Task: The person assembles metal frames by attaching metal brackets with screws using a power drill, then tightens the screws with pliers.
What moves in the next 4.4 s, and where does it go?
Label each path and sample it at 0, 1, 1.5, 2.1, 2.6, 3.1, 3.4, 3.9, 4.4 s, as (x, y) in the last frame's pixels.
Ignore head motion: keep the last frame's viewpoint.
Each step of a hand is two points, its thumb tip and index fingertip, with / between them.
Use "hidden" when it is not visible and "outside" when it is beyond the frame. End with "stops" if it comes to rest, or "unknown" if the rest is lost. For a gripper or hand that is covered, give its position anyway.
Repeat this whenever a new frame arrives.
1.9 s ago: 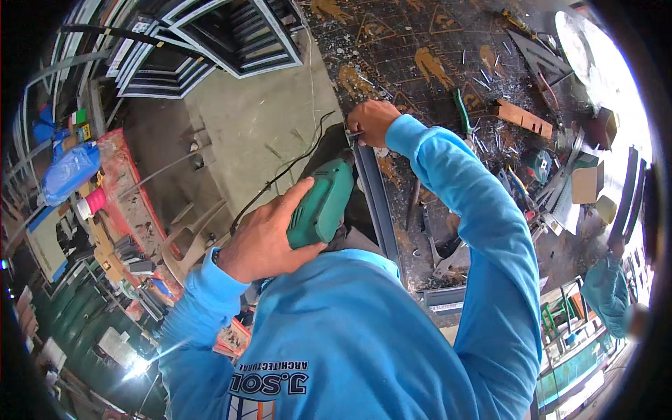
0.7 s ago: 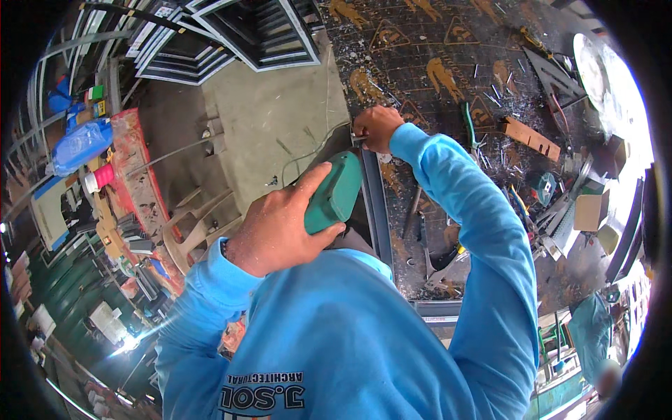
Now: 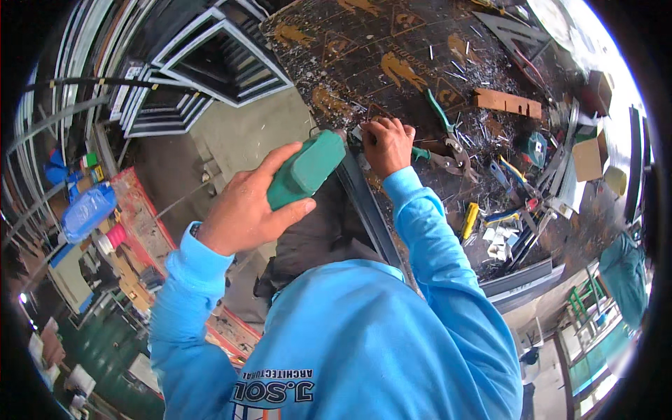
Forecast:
green power drill: (308, 168) (325, 141) (327, 166) (362, 171) (311, 110) (379, 39) (379, 49) stops
yellow-handled rivet gun: (469, 223) (469, 223) (469, 223) (469, 223) (469, 223) (469, 223) (456, 231) (424, 239) (384, 212)
small metal bracket: hidden hidden hidden hidden hidden (426, 205) (406, 194) (365, 172) (365, 172)
left hand: (306, 206)/(296, 144) (315, 167)/(305, 119) (316, 197)/(312, 143) (336, 204)/(364, 156) (300, 114)/(294, 79) (354, 70)/(383, 40) (412, 221)/(425, 216) (397, 230)/(414, 218) (374, 221)/(374, 194)
right hand: (366, 135)/(365, 128) (361, 138)/(357, 130) (362, 140)/(356, 132) (363, 137)/(361, 131) (365, 137)/(361, 128) (416, 206)/(428, 199) (444, 245)/(456, 242) (484, 185)/(487, 187) (440, 183)/(451, 157)

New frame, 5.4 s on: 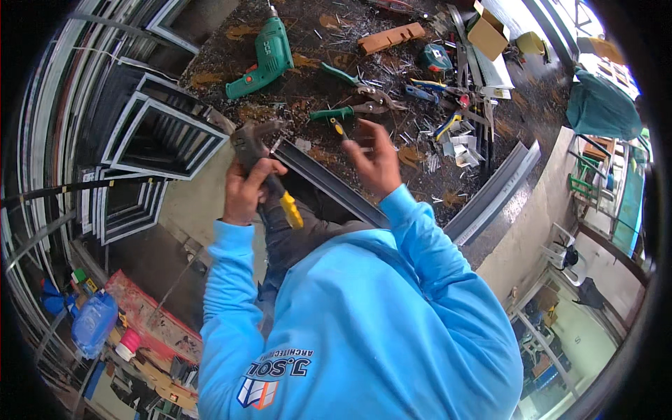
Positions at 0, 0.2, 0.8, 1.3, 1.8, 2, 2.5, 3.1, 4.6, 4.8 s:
yellow-handled rivet gun: (262, 168) (239, 176) (238, 195) (264, 169) (268, 166) (276, 167) (269, 171) (263, 172) (254, 178) (259, 169)
left hand: (264, 159)/(268, 152) (250, 174)/(245, 169) (255, 201)/(238, 196) (270, 188)/(256, 176) (270, 190)/(257, 177) (266, 195)/(255, 179) (246, 201)/(242, 183) (246, 202)/(239, 182) (224, 218)/(219, 196) (237, 204)/(233, 181)
right hand: (347, 145)/(357, 128) (374, 154)/(379, 145) (288, 143)/(278, 141) (287, 148)/(276, 148) (283, 151)/(270, 152) (281, 151)/(268, 155) (288, 155)/(270, 152) (286, 157)/(269, 151) stops

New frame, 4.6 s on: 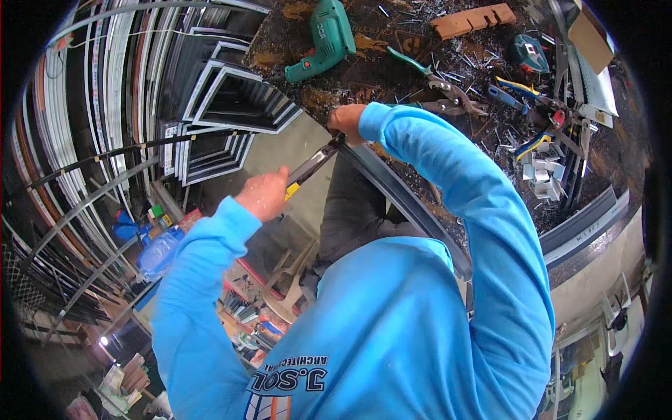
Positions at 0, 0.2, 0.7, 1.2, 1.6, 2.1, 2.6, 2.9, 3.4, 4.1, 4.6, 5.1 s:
green power drill: (331, 39) (331, 39) (331, 39) (331, 39) (332, 24) (273, 175) (310, 185) (314, 184) (323, 182) (327, 183) (342, 170) (247, 164)
yellow-handled rivet gun: (312, 166) (317, 160) (259, 190) (461, 153) (501, 203) (477, 252) stops
left hand: (285, 195)/(282, 174) (298, 184)/(297, 161) (242, 208)/(236, 194) (369, 142)/(368, 108) (342, 53)/(314, 10) (271, 211)/(254, 157) (311, 216)/(294, 169) (314, 216)/(302, 163) (331, 210)/(308, 164) (334, 213)/(311, 166) (345, 208)/(336, 153) (216, 200)/(241, 158)
right hand: (354, 139)/(340, 131) (352, 139)/(338, 132) (355, 141)/(338, 137) (423, 158)/(437, 136) (485, 209)/(496, 206) (372, 161)/(363, 131) (366, 155)/(348, 126) (367, 155)/(349, 125) (366, 156)/(350, 128) (366, 153)/(351, 127) (361, 151)/(349, 128) (358, 138)/(341, 118)

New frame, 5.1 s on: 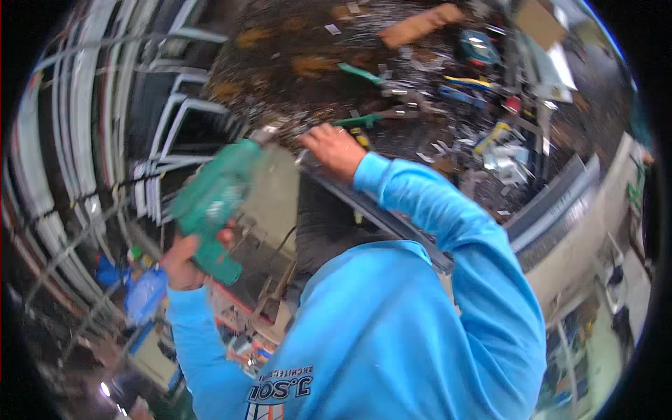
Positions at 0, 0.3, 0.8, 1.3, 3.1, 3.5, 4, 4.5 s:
green power drill: (218, 196) (268, 75) (283, 68) stops
yellow-handled rivet gun: (448, 246) (448, 246) hidden hidden (305, 216) (254, 212) (292, 174) (289, 197)
green-handled tin snips: (393, 103) (393, 103) (395, 99) (362, 79) hidden (362, 106) stops
left hand: (194, 234)/(212, 191) (273, 112)/(269, 73) (386, 120)/(382, 106) (344, 93)/(341, 82) (330, 208)/(322, 179) (277, 196)/(267, 169) (302, 182)/(285, 167) (298, 221)/(283, 205)
right hand: (321, 157)/(302, 139) (405, 186)/(415, 167) (452, 139)/(459, 140) (445, 151)/(450, 149) (303, 156)/(309, 144) (305, 175)/(308, 159) (312, 185)/(316, 178) (306, 149)/(296, 164)

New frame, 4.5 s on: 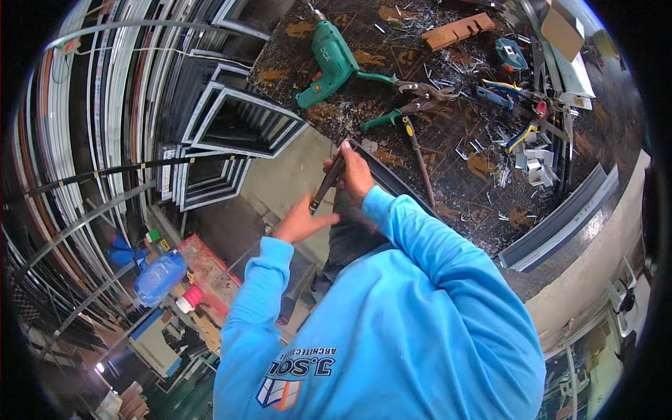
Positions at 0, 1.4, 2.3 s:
yellow-handled rivet gun: (328, 183) (318, 185) (300, 148)
left hand: (332, 211)/(318, 194) (314, 214)/(304, 198) (287, 203)/(288, 180)
right hand: (347, 140)/(335, 154) (335, 145)/(331, 158) (396, 195)/(389, 189)

